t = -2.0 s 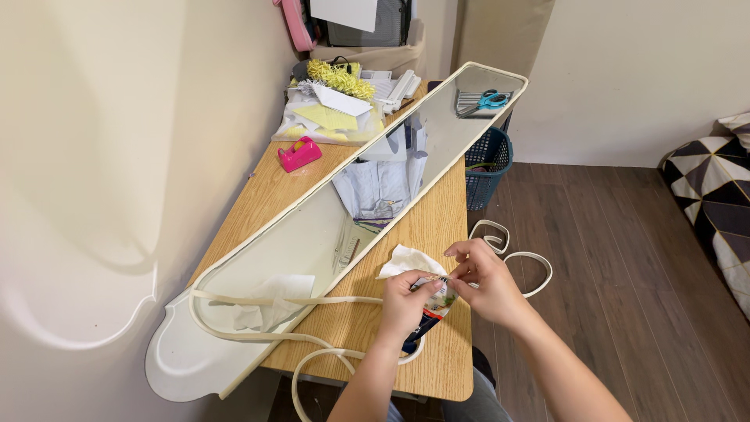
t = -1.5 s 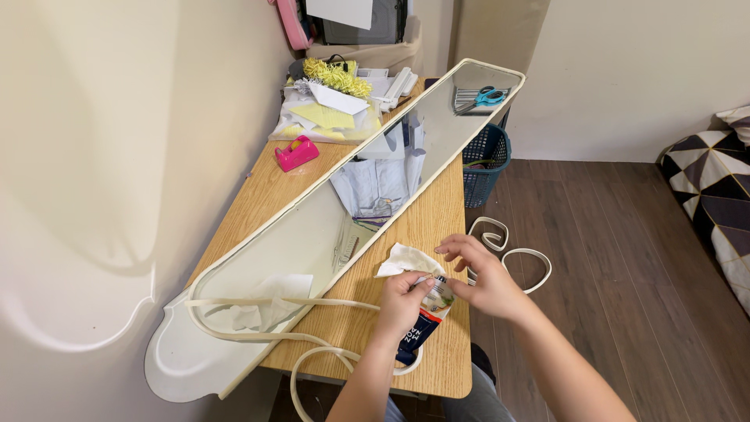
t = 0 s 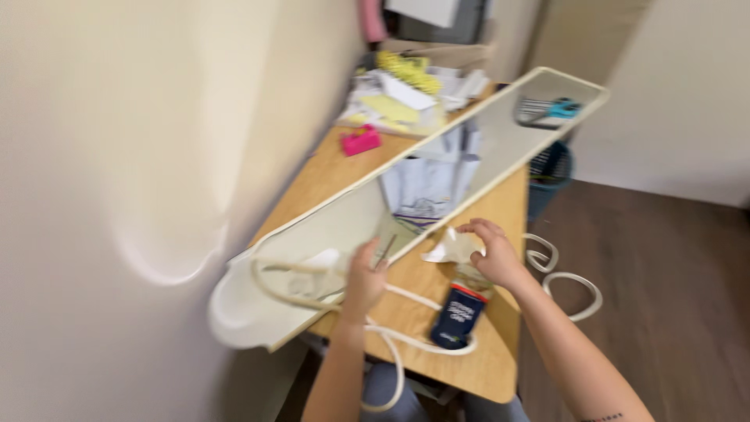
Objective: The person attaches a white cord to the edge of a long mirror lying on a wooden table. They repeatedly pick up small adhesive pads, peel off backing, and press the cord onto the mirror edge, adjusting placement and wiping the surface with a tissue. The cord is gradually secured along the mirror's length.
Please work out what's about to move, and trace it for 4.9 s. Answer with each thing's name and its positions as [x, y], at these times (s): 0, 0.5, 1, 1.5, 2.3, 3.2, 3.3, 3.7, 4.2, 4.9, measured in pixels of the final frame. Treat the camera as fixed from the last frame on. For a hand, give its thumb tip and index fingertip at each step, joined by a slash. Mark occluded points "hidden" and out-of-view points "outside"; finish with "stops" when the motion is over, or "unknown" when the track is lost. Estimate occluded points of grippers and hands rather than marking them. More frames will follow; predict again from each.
long white cord: [333, 308] [333, 308] [334, 290] [328, 298] stops
left hand: [384, 262]/[376, 241] [251, 283]/[230, 276] [279, 264]/[267, 263] [265, 267]/[270, 266] [265, 267]/[273, 268] [266, 268]/[273, 270] [267, 268]/[273, 269] [263, 264]/[270, 266] [250, 257]/[256, 246] [264, 252]/[261, 241]
right hand: [475, 255]/[459, 230] [307, 238]/[287, 227] [299, 225]/[282, 218] [299, 236]/[285, 235] [311, 224]/[296, 222] [297, 235]/[287, 232] [295, 234]/[285, 233] [311, 225]/[301, 222] [300, 224]/[287, 216] [293, 231]/[283, 224]

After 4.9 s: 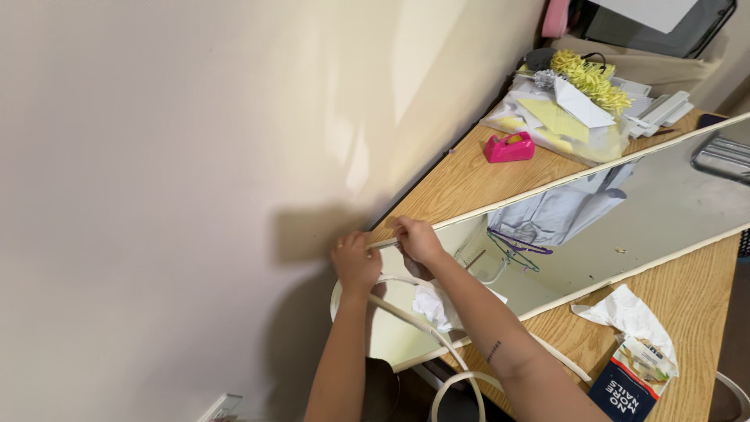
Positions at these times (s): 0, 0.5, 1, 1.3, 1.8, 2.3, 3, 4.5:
white tissue: [626, 313] [626, 313] [626, 313] [626, 313] [626, 313] [672, 364] [665, 363] [690, 392]
long white cord: [429, 328] [425, 333] [412, 327] [413, 335] [407, 356] stops
left hand: [371, 250]/[370, 237] [389, 238]/[388, 240] [385, 240]/[385, 238] [383, 241]/[381, 240] [549, 305]/[549, 285] [624, 338]/[621, 331] [617, 324]/[623, 334] [670, 356]/[664, 349]
right hand: [401, 235]/[393, 225] [420, 237]/[411, 215] [425, 262]/[430, 213] [525, 236]/[516, 218] [649, 348]/[631, 327] [645, 364]/[638, 344] [622, 357]/[625, 340] [664, 389]/[653, 350]

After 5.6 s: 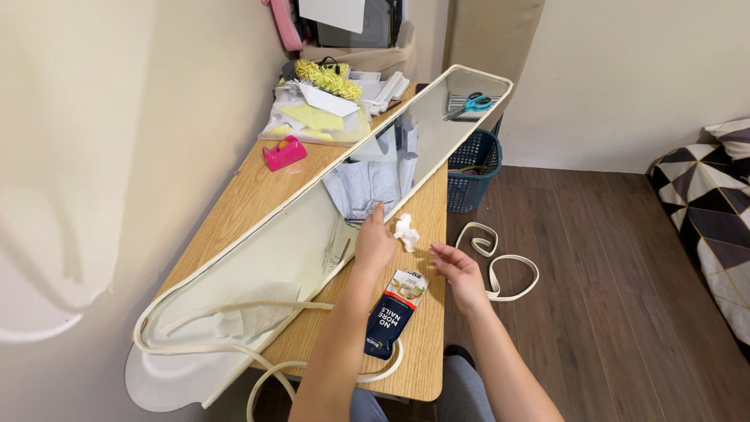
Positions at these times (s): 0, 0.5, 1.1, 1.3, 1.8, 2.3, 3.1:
navy No More Nails adhesive pouch: [394, 313] [400, 314] [397, 308] [400, 313] [399, 302] [398, 286] [383, 291]
white tissue: [405, 232] [405, 232] [417, 231] [407, 260] [408, 252] [418, 219] hidden
left hand: [386, 229]/[381, 210] [414, 282]/[404, 277] [396, 267]/[393, 269] [400, 265]/[401, 263] [400, 258]/[397, 261] [391, 249]/[387, 252] [375, 248]/[377, 251]
right hand: [439, 262]/[433, 247] [433, 270]/[431, 253] [413, 236]/[413, 223] [412, 268]/[402, 249] [408, 255]/[408, 251] [425, 216]/[423, 220] [407, 259]/[410, 250]

